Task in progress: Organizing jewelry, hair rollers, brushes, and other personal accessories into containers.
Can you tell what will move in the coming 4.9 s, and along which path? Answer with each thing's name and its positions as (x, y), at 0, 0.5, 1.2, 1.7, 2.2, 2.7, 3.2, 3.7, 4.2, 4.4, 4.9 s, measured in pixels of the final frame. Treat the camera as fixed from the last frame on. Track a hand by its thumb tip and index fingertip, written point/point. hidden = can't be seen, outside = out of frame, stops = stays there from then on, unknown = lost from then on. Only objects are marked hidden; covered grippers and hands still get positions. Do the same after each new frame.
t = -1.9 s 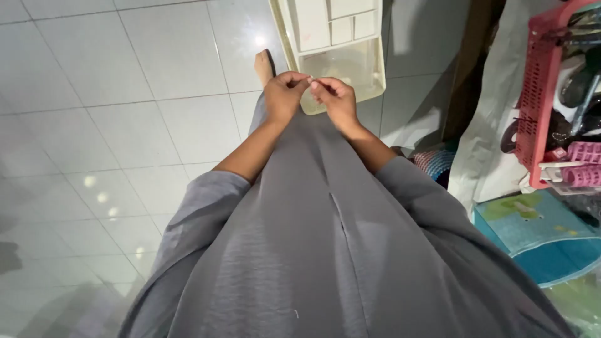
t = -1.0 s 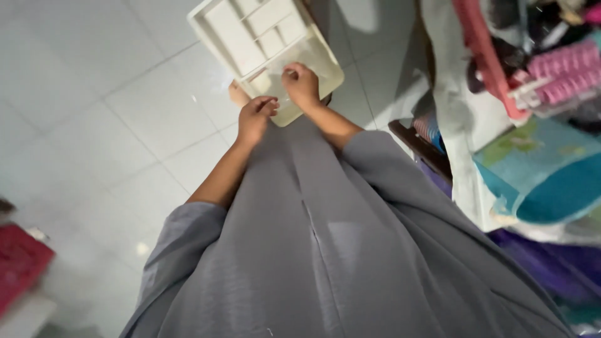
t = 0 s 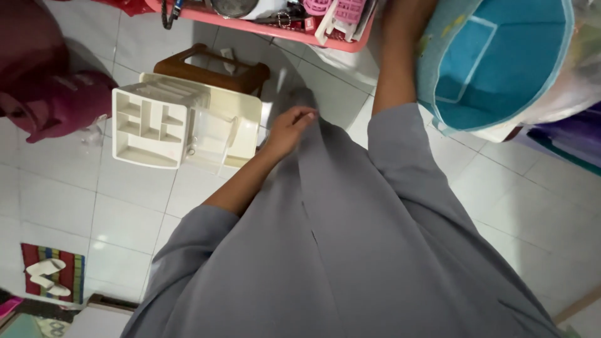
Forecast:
thin gold chain with ornaments: hidden hidden (278, 102) (205, 162) (173, 184) (166, 195) (153, 188) (100, 190) (67, 183) (43, 210) (47, 197)
small gold bracelet: hidden hidden (283, 111) (205, 170) (182, 181) (166, 189) hidden hidden hidden hidden hidden
left hand: (310, 116)/(313, 113) (302, 110)/(306, 106) (268, 84)/(303, 87) (178, 155)/(205, 138) (174, 188)/(186, 184) (152, 192)/(170, 176) (156, 197)/(160, 184) (92, 220)/(94, 208) (99, 195)/(85, 182) (103, 191)/(67, 176) (95, 186)/(71, 174)

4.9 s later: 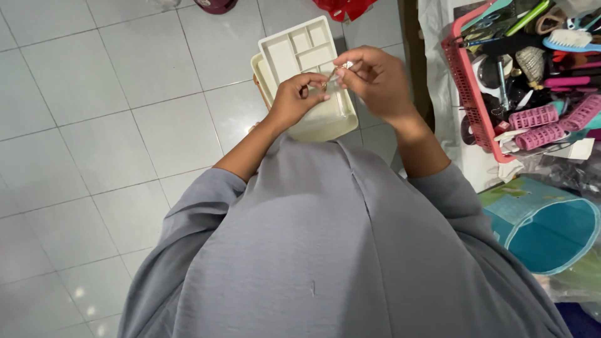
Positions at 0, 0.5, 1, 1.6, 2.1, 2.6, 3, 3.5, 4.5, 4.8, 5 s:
thin gold chain with ornaments: (330, 78) (342, 69) (341, 60) (344, 54) (345, 52) (348, 48) (343, 47) (316, 52) (289, 94) stops
left hand: (327, 98)/(327, 78) (310, 83)/(311, 80) (298, 70)/(300, 67) (295, 60)/(296, 54) (290, 52)/(292, 46) (291, 49)/(293, 43) (289, 49)/(292, 32) (280, 61)/(278, 56) (285, 121)/(285, 120) stops
right hand: (340, 72)/(338, 63) (372, 62)/(374, 49) (374, 61)/(381, 46) (369, 66)/(369, 55) (380, 63)/(376, 57) (384, 59)/(377, 53) (381, 53)/(375, 46) (362, 62)/(363, 58) (314, 109)/(313, 107) (311, 104)/(309, 102) (309, 105)/(308, 104)

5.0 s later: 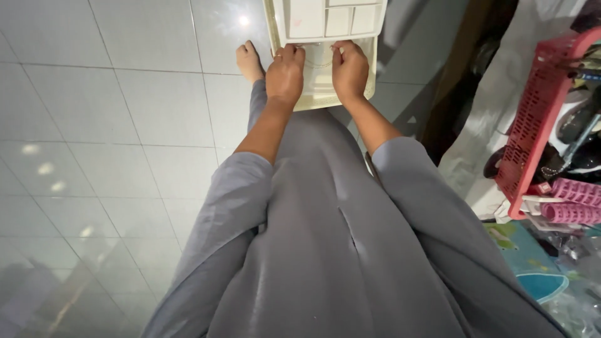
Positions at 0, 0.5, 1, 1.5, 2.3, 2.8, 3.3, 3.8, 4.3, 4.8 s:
thin gold chain with ornaments: (318, 65) (316, 66) (310, 66) (318, 89) stops
small gold bracelet: hidden hidden hidden (298, 83) (324, 81) (339, 85) (333, 81) (331, 75) (334, 86) (333, 80)
left hand: (295, 64)/(299, 56) (296, 55)/(296, 53) (296, 57)/(296, 56) (288, 69)/(308, 61) (317, 77)/(322, 57) (332, 91)/(333, 83) (329, 77)/(331, 64) (323, 71)/(321, 68) (335, 86)/(331, 81) (323, 81)/(332, 77)
right hand: (336, 48)/(337, 45) (336, 46)/(338, 44) (325, 65)/(328, 58) (320, 88)/(320, 79) (334, 74)/(333, 72) (346, 73)/(345, 69) (342, 93)/(340, 82) (342, 86)/(345, 76) (341, 88)/(344, 64) (335, 89)/(335, 74)

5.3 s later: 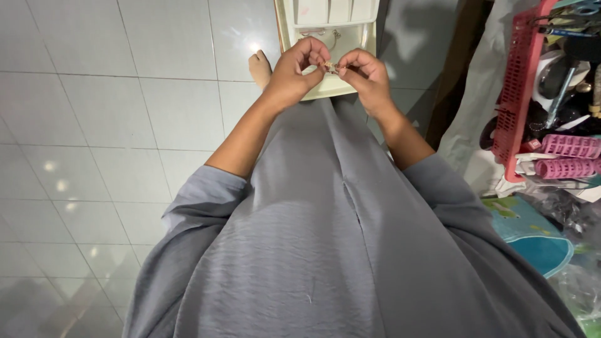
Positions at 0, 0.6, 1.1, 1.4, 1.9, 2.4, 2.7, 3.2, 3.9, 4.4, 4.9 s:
small gold bracelet: (332, 68) (323, 68) (316, 77) (315, 77) (318, 75) (318, 69) (321, 69) (351, 68) (430, 96) stops
left hand: (324, 71)/(326, 58) (315, 69)/(313, 62) (305, 78)/(305, 80) (306, 80)/(306, 79) (304, 88)/(308, 81) (300, 86)/(303, 71) (302, 86)/(302, 69) (322, 84)/(331, 68) (490, 117)/(516, 109) (538, 118)/(570, 116) (565, 122)/(585, 118)
right hand: (340, 70)/(342, 67) (333, 67)/(333, 61) (320, 77)/(320, 74) (320, 81)/(321, 78) (327, 83)/(324, 76) (331, 86)/(323, 75) (332, 88)/(323, 76) (347, 91)/(343, 75) (493, 142)/(504, 137) (525, 157)/(541, 153) (563, 145)/(586, 144)

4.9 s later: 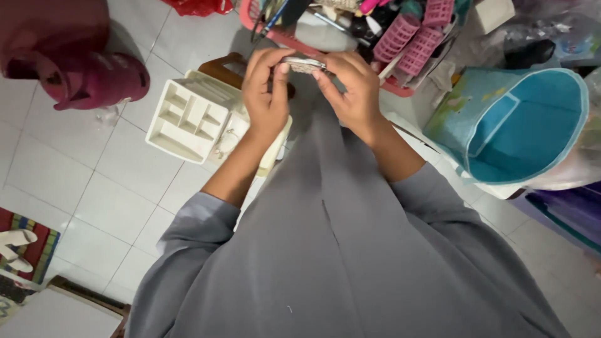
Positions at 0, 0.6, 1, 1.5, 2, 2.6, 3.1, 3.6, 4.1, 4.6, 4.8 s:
round glittery compact mirror: (303, 65) (263, 85) (247, 103) (250, 124) (232, 123) (223, 122) (220, 122) (230, 111) (235, 105) (236, 108) (238, 108)
left hand: (286, 65)/(288, 49) (270, 113)/(238, 61) (263, 131)/(233, 86) (259, 148)/(244, 102) (232, 136)/(223, 99) (189, 136)/(205, 94) (173, 130)/(200, 94) (205, 110)/(227, 85) (197, 105)/(219, 75) (195, 108)/(216, 76) (197, 112)/(216, 80)
right hand: (316, 71)/(320, 55) (279, 83)/(270, 61) (253, 107)/(243, 83) (252, 113)/(238, 106) (243, 109)/(229, 94) (244, 111)/(225, 93) (250, 111)/(224, 93) (226, 100)/(236, 98) (257, 94)/(242, 81) (264, 98)/(237, 84) (268, 94)/(240, 83)

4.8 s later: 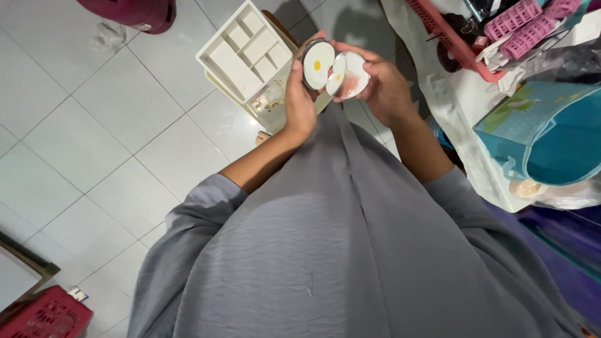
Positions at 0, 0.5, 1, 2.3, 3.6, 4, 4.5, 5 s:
round glittery compact mirror: (331, 70) (342, 78) (375, 96) outside hidden hidden hidden hidden
left hand: (293, 59)/(319, 36) (329, 77)/(338, 46) (378, 111)/(384, 70) (591, 236)/outside (501, 172)/(530, 152) (446, 79)/(464, 82) (434, 66)/(429, 37) (427, 90)/(429, 72)
right hand: (369, 64)/(339, 47) (363, 64)/(340, 53) (384, 76)/(360, 66) outside (537, 169)/(551, 159) (469, 122)/(478, 88) (481, 83)/(466, 52) (505, 49)/(531, 30)

